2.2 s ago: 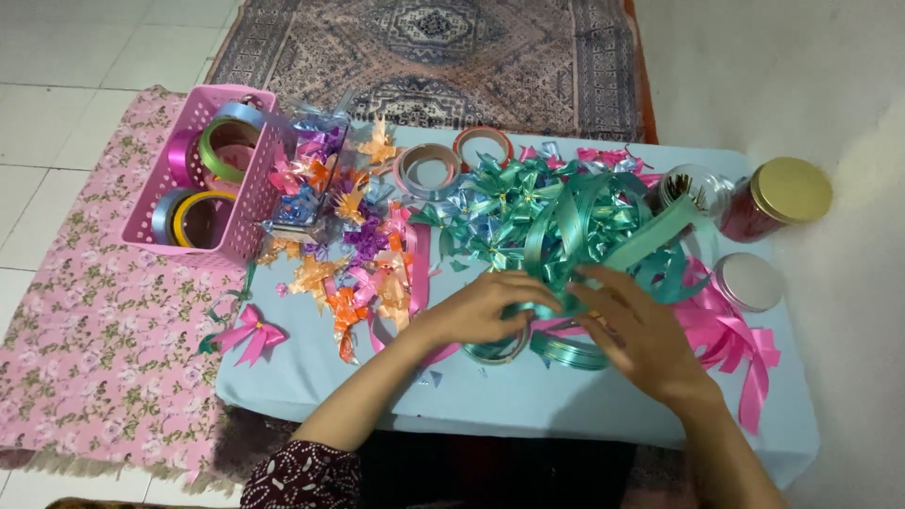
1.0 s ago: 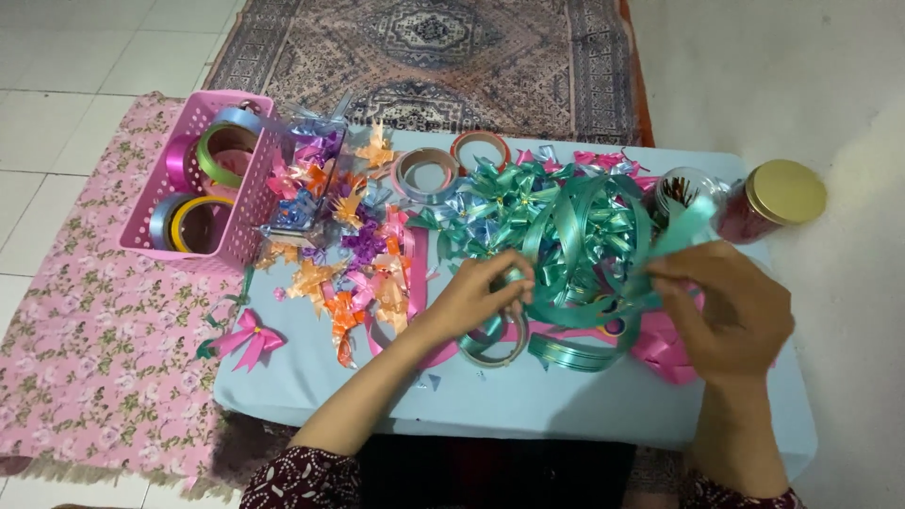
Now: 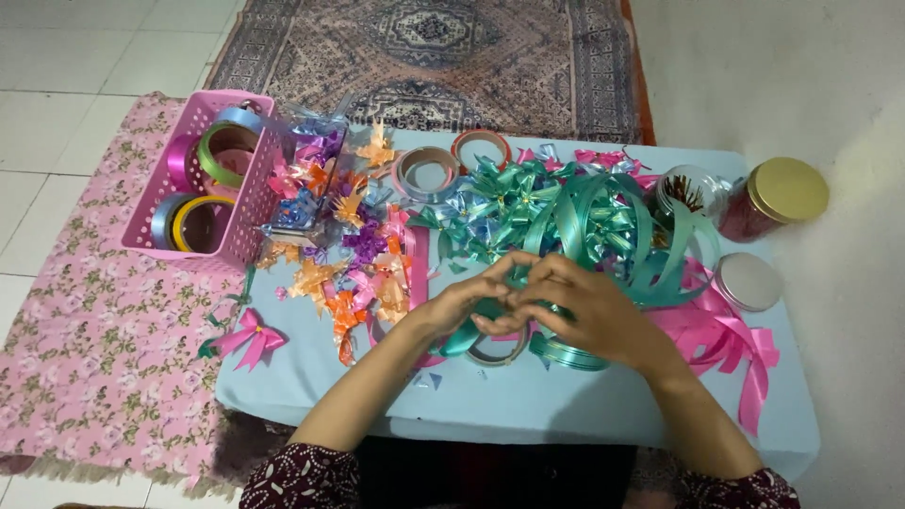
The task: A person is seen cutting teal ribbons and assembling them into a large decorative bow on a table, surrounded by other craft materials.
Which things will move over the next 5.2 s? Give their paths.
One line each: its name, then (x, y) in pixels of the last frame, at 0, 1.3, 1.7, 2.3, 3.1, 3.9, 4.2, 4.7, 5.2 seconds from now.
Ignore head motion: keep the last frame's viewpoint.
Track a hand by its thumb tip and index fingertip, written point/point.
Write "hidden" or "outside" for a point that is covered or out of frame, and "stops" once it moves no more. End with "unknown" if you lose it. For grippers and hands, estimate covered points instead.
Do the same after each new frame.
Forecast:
long teal ribbon strip: (509, 297) (548, 266) (563, 252) (531, 295) (509, 302) (526, 273) (526, 272) (550, 278) (625, 257)
left hand: (510, 291)/(542, 266) (523, 287)/(531, 263) (526, 272)/(536, 280) (481, 277)/(493, 255) (513, 284)/(548, 299) (522, 289)/(546, 266) (517, 285)/(542, 290) (533, 293)/(538, 308) (540, 317)/(547, 307)
right hand: (527, 309)/(519, 296) (562, 267)/(561, 258) (580, 251)/(591, 267) (594, 317)/(582, 315) (524, 314)/(522, 296) (549, 273)/(537, 247) (547, 273)/(534, 249) (564, 264)/(565, 248) (720, 197)/(727, 184)

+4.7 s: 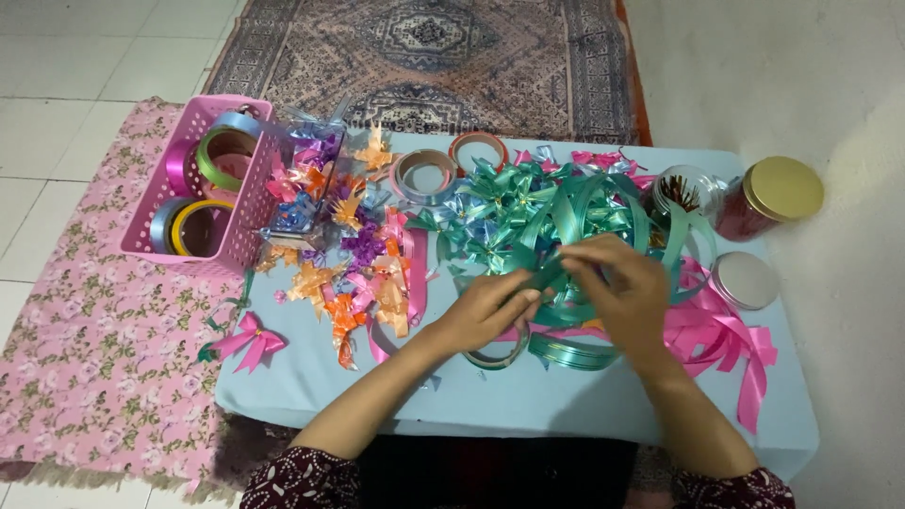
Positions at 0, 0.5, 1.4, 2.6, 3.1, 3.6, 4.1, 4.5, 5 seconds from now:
long teal ribbon strip: (549, 276) (622, 254) (635, 230) (643, 235) (642, 236) (612, 236) (596, 227) (587, 220) (588, 205)
left hand: (532, 291)/(537, 306) (539, 315)/(546, 305) (537, 299)/(536, 284) (522, 312)/(548, 302) (521, 325)/(555, 306) (522, 314)/(552, 291) (520, 294)/(548, 274) (509, 289)/(545, 270) (520, 307)/(547, 267)
right hand: (562, 262)/(563, 246) (717, 194)/(723, 181) (744, 169)/(752, 158) (754, 166)/(758, 155) (754, 164)/(761, 153) (632, 296)/(629, 285) (598, 334)/(596, 323) (609, 329)/(591, 311) (614, 345)/(609, 315)

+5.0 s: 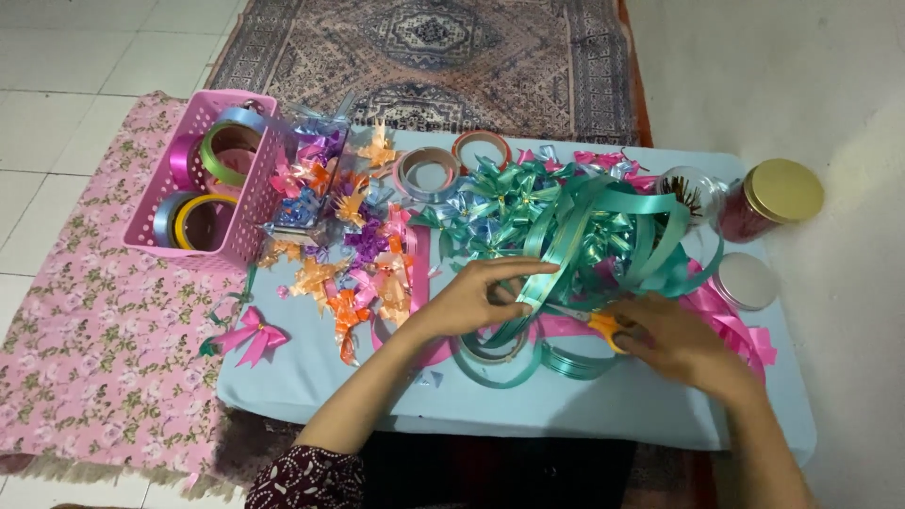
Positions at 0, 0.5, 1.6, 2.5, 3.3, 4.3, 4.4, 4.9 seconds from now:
orange-handled scissors: (600, 322) (581, 347) (573, 336) stops
teal ribbon roll: (493, 335) (493, 335) (493, 335) (493, 335) (461, 318) (435, 303) (437, 302) (443, 306)
long teal ribbon strip: (594, 204) (601, 203) (602, 206) (584, 259) (616, 254) (690, 263) (683, 268) (660, 272)
bunch of curled teal ribbon strips: (598, 228) (598, 228) (598, 228) (604, 222) (631, 224) (739, 266) (737, 255) (759, 294)
left hand: (525, 304)/(552, 265) (529, 311)/(557, 272) (525, 305)/(552, 274) (520, 304)/(530, 271) (461, 293)/(475, 286) (490, 278)/(504, 264) (479, 275)/(497, 257) (453, 259)/(467, 222)
right hand: (617, 343)/(611, 314) (596, 367)/(568, 324) (594, 351)/(572, 329) (584, 219)/(559, 217) (630, 227)/(609, 212) (753, 300)/(761, 281) (717, 290)/(703, 261) (681, 280)/(681, 264)

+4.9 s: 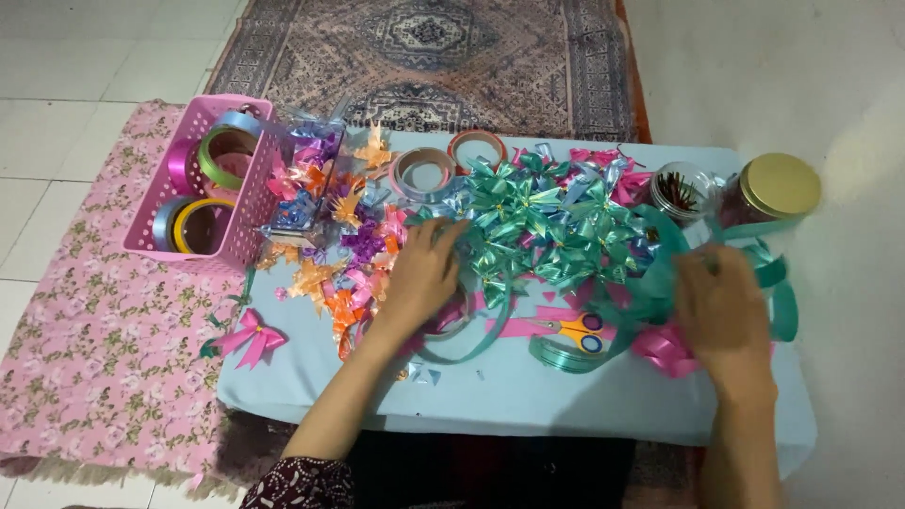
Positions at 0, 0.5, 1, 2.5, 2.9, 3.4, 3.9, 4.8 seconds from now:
curled teal ribbon with gold stripes: (570, 359) (562, 341) (540, 293) (479, 289) (498, 304) (511, 305) (502, 313) (495, 325)
left hand: (451, 258)/(465, 221) (519, 298)/(529, 271) (522, 279)/(567, 335) (452, 225)/(410, 177) (515, 262)/(523, 252) (511, 273)/(528, 273) (519, 287)/(537, 276) (534, 282)/(543, 295)
right hand: (681, 276)/(680, 260) (559, 344)/(562, 335) (540, 285)/(530, 280) (513, 319)/(510, 320) (526, 280)/(527, 272) (532, 269)/(534, 266) (533, 273)/(534, 255) (538, 269)/(528, 256)

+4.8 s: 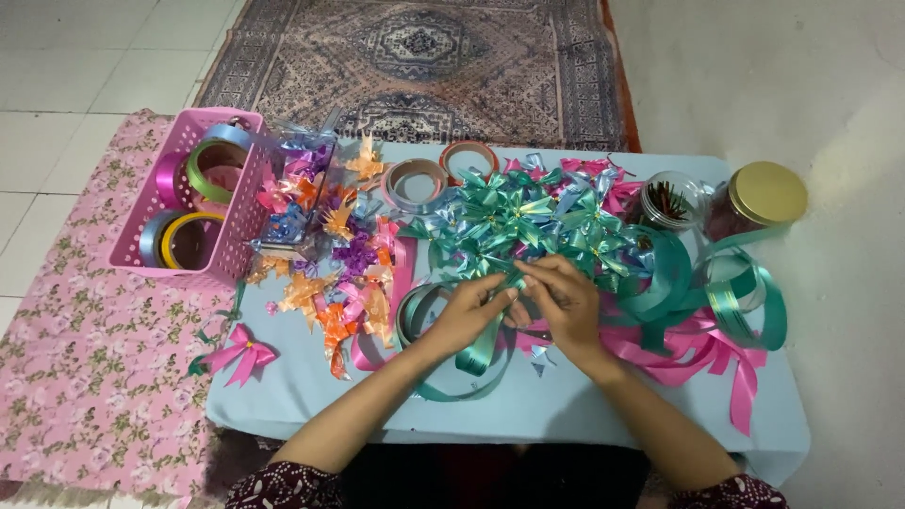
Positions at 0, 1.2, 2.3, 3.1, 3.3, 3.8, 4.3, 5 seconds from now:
curled teal ribbon with gold stripes: (486, 332) (477, 331) (490, 337) (487, 329) (488, 329) (493, 325) (499, 319) (492, 337)
left hand: (526, 289)/(535, 301) (516, 288)/(525, 308) (518, 295)/(515, 283) (514, 288)/(514, 277) (509, 288)/(511, 280) (509, 288)/(509, 279) (507, 286)/(509, 279) (511, 293)/(511, 287)
right hand: (529, 275)/(519, 262) (528, 285)/(522, 284) (527, 275)/(523, 272) (530, 272)/(525, 267) (530, 273)/(526, 267) (533, 277)/(525, 270) stops

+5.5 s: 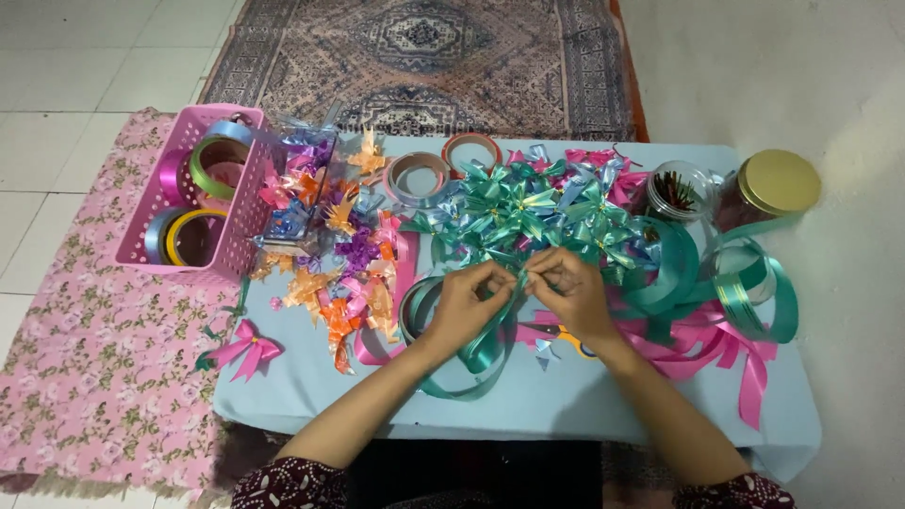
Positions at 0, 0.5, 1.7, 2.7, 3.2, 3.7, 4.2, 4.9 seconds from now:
curled teal ribbon with gold stripes: (491, 334) (490, 340) (487, 332) (487, 331) (484, 328) (485, 320) stops
right hand: (531, 276)/(532, 273) (527, 279)/(534, 279) (531, 270)/(527, 266) (532, 270)/(534, 264) (524, 275)/(531, 251) (537, 261)/(544, 251) (602, 351)/(573, 326) (560, 344)/(552, 306)

